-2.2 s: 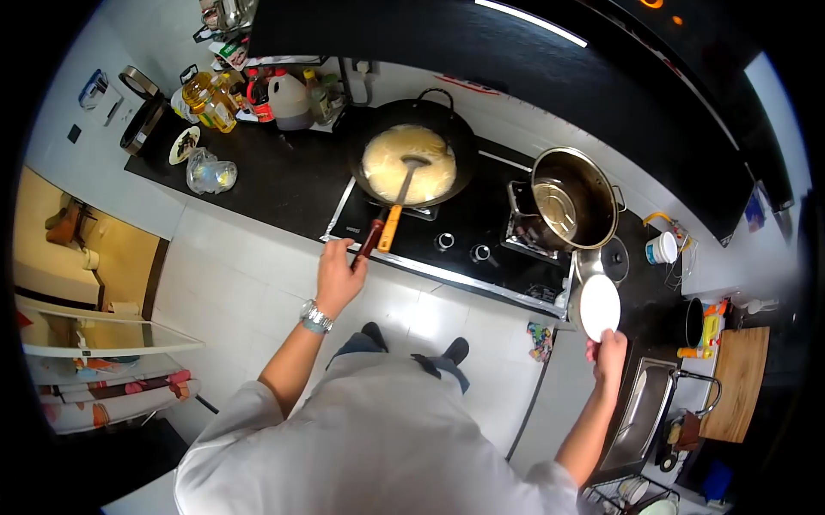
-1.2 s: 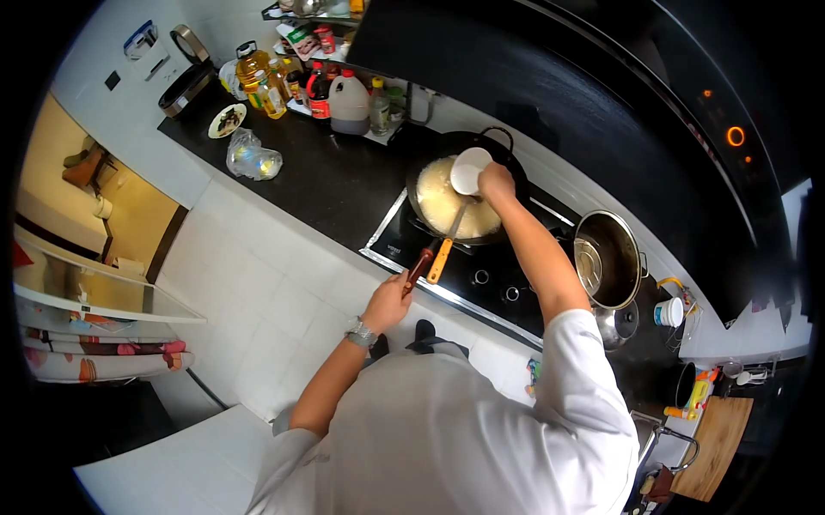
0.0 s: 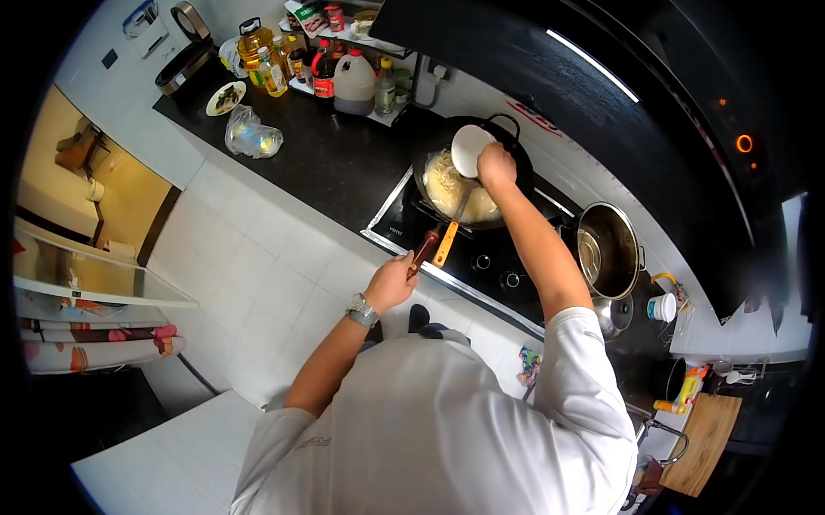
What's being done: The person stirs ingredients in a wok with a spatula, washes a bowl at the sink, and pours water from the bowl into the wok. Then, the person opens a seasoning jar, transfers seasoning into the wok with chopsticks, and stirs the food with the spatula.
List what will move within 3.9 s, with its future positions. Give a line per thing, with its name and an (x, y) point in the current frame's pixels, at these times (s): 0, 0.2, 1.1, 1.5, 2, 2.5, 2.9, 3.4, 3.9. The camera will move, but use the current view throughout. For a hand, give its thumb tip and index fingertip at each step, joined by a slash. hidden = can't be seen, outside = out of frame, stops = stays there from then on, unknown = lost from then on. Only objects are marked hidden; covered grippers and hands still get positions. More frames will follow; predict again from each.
small white bowl: (472, 149) (491, 142) (508, 147) (524, 179) (568, 344) (634, 394) (639, 381) stops
left hand: (414, 277)/(410, 252) (415, 278)/(411, 252) (416, 278)/(412, 263) (414, 279)/(413, 271) (355, 268)/(372, 280) (402, 337)/(400, 336) (412, 364)/(413, 356) (398, 374)/(397, 372) (355, 393)/(354, 396)
right hand: (489, 153)/(497, 153) (508, 147)/(519, 139) (522, 163)/(543, 144) (532, 195)/(519, 199) (567, 363)/(556, 362) (624, 398)/(619, 396) (631, 386)/(627, 383) (637, 386)/(628, 381) (570, 372)/(563, 376)

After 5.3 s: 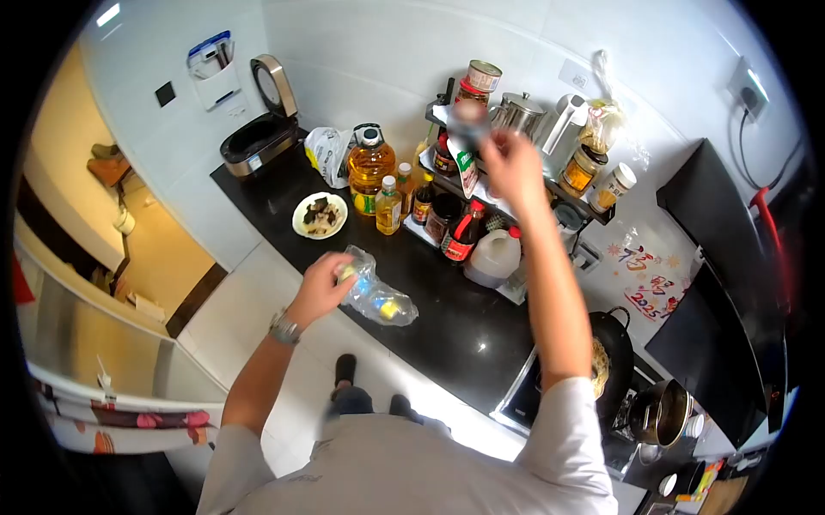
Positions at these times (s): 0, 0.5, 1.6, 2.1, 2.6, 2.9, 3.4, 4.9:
small round tin can: (483, 76) (470, 64) (459, 326) (466, 331) stops
glass jar of dark seasoning paste: (470, 102) (449, 85) (435, 80) (411, 230) (430, 246) (429, 240) (415, 248) (390, 259)
red jar lid with white inside: (473, 90) (450, 68) (442, 67) (419, 237) (443, 253) (443, 250) (435, 256) hidden
left hand: (358, 278)/(352, 261) (463, 114)/(446, 87) (453, 107)/(438, 81) (417, 274)/(416, 233) (435, 280)/(435, 250) (434, 276)/(436, 244) (424, 290)/(437, 252) (424, 199)/(426, 179)
right hand: (482, 142)/(493, 140) (463, 70)/(494, 75) (448, 330)/(475, 323) (452, 295)/(478, 293) (432, 250)/(455, 265) (431, 250)/(454, 258) (422, 259)/(446, 252) (462, 359)/(487, 365)

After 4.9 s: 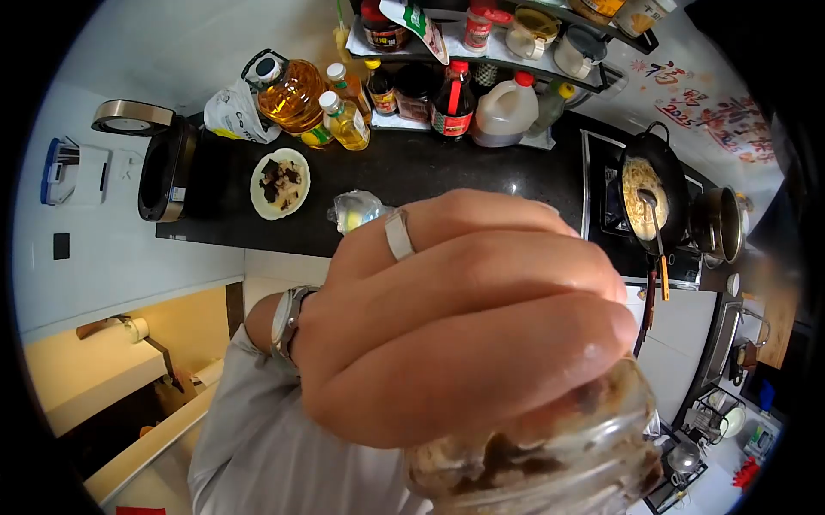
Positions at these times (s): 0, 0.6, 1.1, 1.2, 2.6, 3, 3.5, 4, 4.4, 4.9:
glass jar of dark seasoning paste: (528, 431) (457, 212) (514, 228) (538, 237) (652, 324) (696, 334) (725, 320) (735, 337) (738, 353) (736, 356)
left hand: (607, 385)/(590, 310) (498, 264)/(468, 179) (538, 272)/(507, 198) (547, 283)/(526, 203) (647, 340)/(657, 308) (689, 348)/(702, 320) (719, 333)/(729, 309) (730, 347)/(740, 327) (732, 363)/(742, 344) (730, 366)/(740, 347)
right hand: (528, 247)/(554, 238) (521, 245)/(555, 229) (504, 276)/(537, 223) (516, 272)/(548, 223) (650, 381)/(648, 374) (673, 407)/(671, 405) (702, 447)/(699, 446) (708, 461)/(706, 461) (701, 458)/(699, 459) (718, 458)/(717, 459)

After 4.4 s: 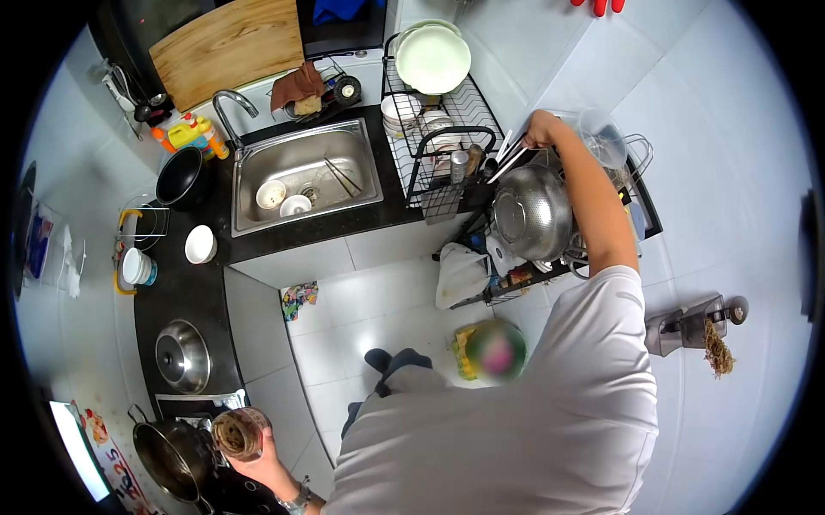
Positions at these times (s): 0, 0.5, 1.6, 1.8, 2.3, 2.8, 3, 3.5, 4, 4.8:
glass jar of dark seasoning paste: (241, 434) (246, 429) outside outside outside outside outside outside outside outside
pair of dark red chopsticks: (511, 158) (514, 140) outside outside outside outside outside outside outside outside
left hand: (263, 429)/(223, 428) (270, 423)/(228, 423) outside outside outside outside outside outside outside outside
right hand: (534, 145)/(534, 148) (536, 106)/(537, 106) outside outside outside outside outside unknown

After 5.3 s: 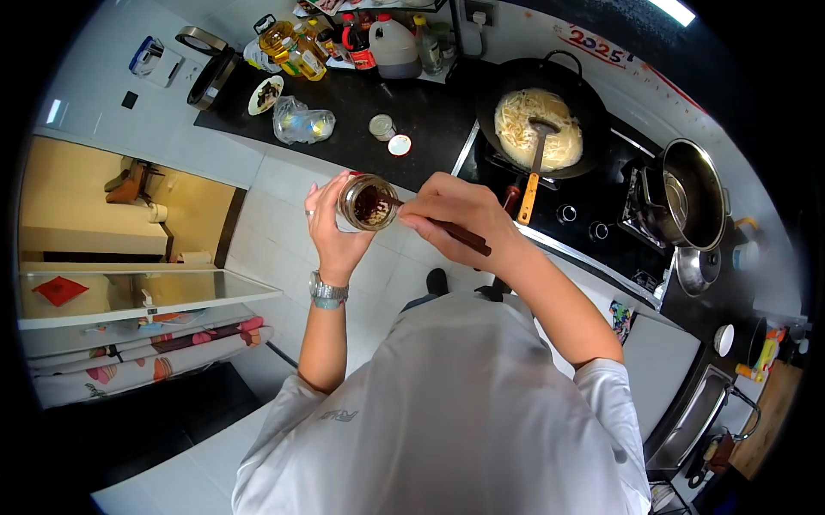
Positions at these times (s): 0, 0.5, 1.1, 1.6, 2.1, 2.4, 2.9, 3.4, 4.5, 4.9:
glass jar of dark seasoning paste: (367, 203) (371, 205) (415, 150) (502, 87) (466, 112) (449, 119) (459, 121) (500, 122) (490, 127) (493, 117)
pair of dark red chopsticks: (436, 224) (436, 206) (501, 156) (626, 126) (546, 102) (544, 100) (566, 92) (582, 146) (552, 154) (572, 144)
left hand: (384, 212)/(348, 178) (386, 213)/(358, 180) (432, 168)/(401, 130) (511, 111)/(485, 74) (480, 134)/(450, 95) (465, 140)/(431, 103) (471, 143)/(443, 103) (503, 141)/(496, 97) (492, 145)/(485, 103) (498, 138)/(485, 99)
right hand: (407, 224)/(409, 215) (434, 180)/(417, 197) (535, 140)/(508, 148) (634, 111)/(614, 110) (541, 94)/(544, 96) (540, 90)/(545, 92) (567, 80)/(565, 89) (590, 139)/(585, 142) (570, 139)/(552, 144) (600, 140)/(583, 142)

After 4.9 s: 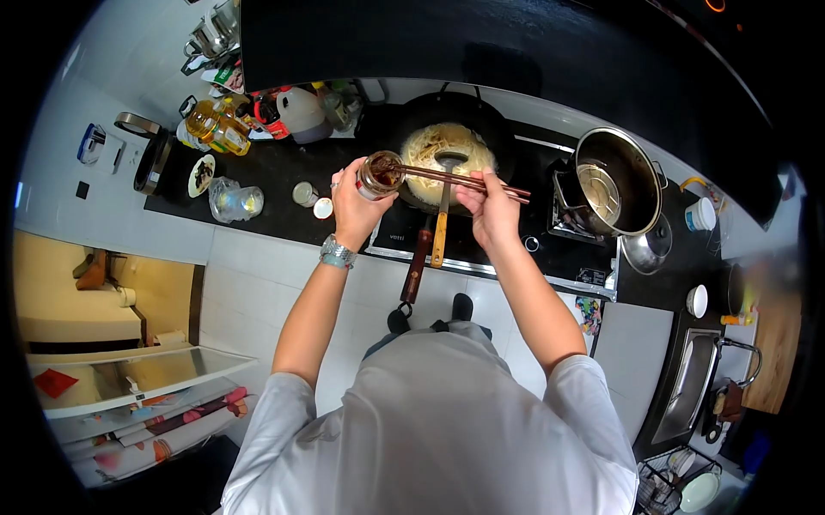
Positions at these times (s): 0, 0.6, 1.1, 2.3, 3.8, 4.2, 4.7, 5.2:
glass jar of dark seasoning paste: (380, 175) (371, 186) (349, 198) (339, 229) (300, 251) (280, 262) (265, 262) (237, 251)
pair of dark red chopsticks: (462, 180) (473, 147) (486, 158) (509, 221) (534, 221) (485, 195) (344, 199) (284, 202)
left hand: (390, 193)/(369, 161) (388, 203)/(355, 170) (369, 214)/(334, 184) (359, 243)/(328, 213) (317, 262)/(286, 239) (297, 274)/(268, 251) (281, 271)/(253, 247) (252, 255)/(228, 238)
right hand: (489, 167)/(473, 174) (469, 145)/(479, 145) (477, 147)/(481, 151) (528, 217)/(518, 217) (541, 208)/(532, 207) (516, 203)/(504, 198) (357, 190)/(353, 197) (285, 210)/(285, 207)

